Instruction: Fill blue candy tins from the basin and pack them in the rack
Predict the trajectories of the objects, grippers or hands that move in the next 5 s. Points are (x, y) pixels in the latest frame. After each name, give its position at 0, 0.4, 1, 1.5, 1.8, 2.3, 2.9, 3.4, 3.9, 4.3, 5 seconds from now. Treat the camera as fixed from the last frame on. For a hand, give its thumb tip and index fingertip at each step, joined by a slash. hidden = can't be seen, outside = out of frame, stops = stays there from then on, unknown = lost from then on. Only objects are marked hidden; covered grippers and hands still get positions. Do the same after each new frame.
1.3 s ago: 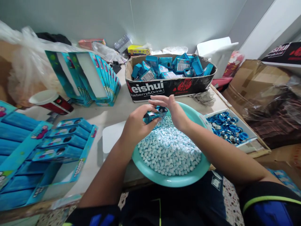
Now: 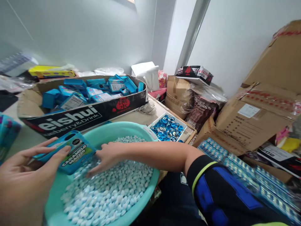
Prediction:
blue candy tin: hidden (77, 152) (88, 160) (88, 157) (84, 162) (101, 161) (95, 157) (80, 160) (80, 159) (81, 156) (78, 155)
handful of pale blue candies: hidden hidden hidden hidden (94, 161) (99, 148) hidden hidden hidden hidden hidden
right hand: (86, 185)/(96, 162) (94, 210)/(96, 182) outside/(91, 207) (107, 215)/(91, 210) (86, 184)/(86, 174) (85, 144)/(96, 138) (84, 141)/(84, 147) (81, 159)/(81, 163) (89, 149)/(90, 148) (86, 147)/(87, 144) (91, 146)/(72, 140)

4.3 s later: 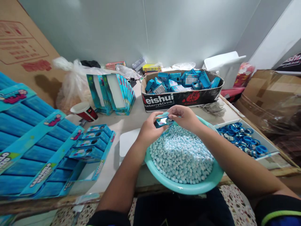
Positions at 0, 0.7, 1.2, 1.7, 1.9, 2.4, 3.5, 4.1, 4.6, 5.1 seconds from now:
blue candy tin: (162, 121) (161, 120) (164, 123) (123, 132) (131, 135) (132, 136) (132, 136) (133, 138) (149, 111) (163, 122)
left hand: (169, 127)/(164, 114) (168, 124)/(162, 112) (171, 128)/(168, 114) (125, 132)/(115, 117) (132, 138)/(128, 124) (100, 126)/(111, 121) (98, 125)/(87, 122) (126, 140)/(120, 121) (153, 116)/(144, 111) (166, 128)/(160, 115)
right hand: (168, 117)/(167, 115) (170, 117)/(162, 109) (170, 121)/(165, 114) (155, 142)/(154, 139) (167, 159)/(158, 145) (170, 160)/(160, 152) (173, 165)/(165, 151) (174, 143)/(172, 144) (159, 158)/(161, 142) (158, 153)/(163, 157)

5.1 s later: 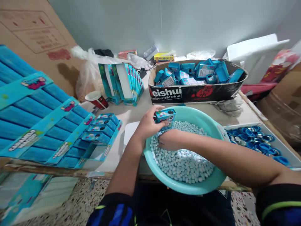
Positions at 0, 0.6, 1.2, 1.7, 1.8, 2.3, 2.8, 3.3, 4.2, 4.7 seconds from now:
blue candy tin: (165, 117) (164, 119) (163, 122) (166, 121) (165, 121) (165, 118) (163, 119) (162, 117) (160, 114) (158, 115)
left hand: (168, 123)/(164, 109) (167, 124)/(167, 116) (168, 127)/(168, 120) (168, 124)/(169, 118) (169, 124)/(170, 117) (168, 124)/(167, 116) (168, 122)/(166, 114) (165, 119)/(163, 112) (162, 116)/(159, 109) (162, 116)/(158, 109)
right hand: (158, 146)/(163, 150) (170, 97)/(172, 106) (178, 97)/(175, 104) (179, 94)/(178, 100) (178, 96)/(177, 101) (176, 96)/(175, 103) (173, 100)/(174, 103) (168, 102)/(161, 107) (164, 102)/(162, 106) (163, 107)/(164, 111)

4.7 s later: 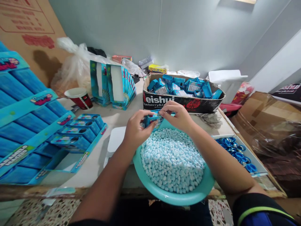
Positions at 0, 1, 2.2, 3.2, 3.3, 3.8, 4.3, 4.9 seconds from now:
blue candy tin: (153, 120) (133, 115) (124, 130) stops
left hand: (157, 121)/(154, 115) (136, 116)/(129, 110) (105, 117)/(113, 117) (108, 115)/(112, 112) (107, 115)/(111, 112) (101, 115)/(110, 113) (104, 116)/(111, 113) (105, 116)/(112, 114)
right hand: (160, 113)/(160, 116) (163, 123)/(162, 124) (163, 139)/(164, 141) (159, 157)/(158, 158) (159, 153)/(157, 154) (153, 155)/(153, 153) (156, 157)/(156, 156) (158, 155)/(157, 156)

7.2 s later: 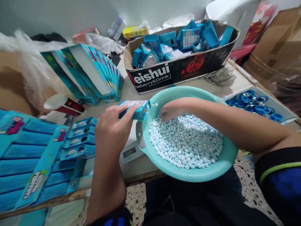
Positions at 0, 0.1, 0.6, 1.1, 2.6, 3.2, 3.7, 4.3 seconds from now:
blue candy tin: (135, 110) (139, 111) (121, 112) (121, 129) (122, 131) (127, 112) (135, 114) (121, 127)
left hand: (133, 119)/(140, 106) (134, 120)/(143, 108) (125, 122)/(116, 110) (125, 137)/(118, 120) (74, 113)/(90, 106) (129, 121)/(132, 112) (135, 123)/(142, 117) (125, 133)/(116, 123)
right hand: (162, 123)/(165, 120) (163, 124)/(165, 122) (164, 127)/(166, 123) (169, 133)/(170, 128) (157, 120)/(157, 119) (163, 126)/(162, 125) (164, 128)/(163, 125) (163, 134)/(163, 126)

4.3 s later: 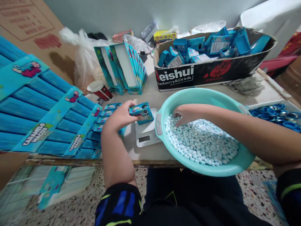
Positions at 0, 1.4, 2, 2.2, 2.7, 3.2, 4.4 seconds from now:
blue candy tin: (142, 113) (142, 115) (146, 113) (127, 128) (107, 141) (105, 141) (99, 145)
left hand: (145, 118)/(138, 109) (132, 97)/(134, 102) (156, 114)/(148, 110) (140, 129)/(133, 121) (114, 139)/(111, 135) (116, 141)/(111, 147) (116, 145)/(112, 157)
right hand: (176, 126)/(177, 120) (184, 126)/(182, 125) (183, 127)/(182, 125) (184, 127)/(181, 125) (186, 127)/(181, 126) (185, 128)/(182, 126) (180, 129)/(177, 126)

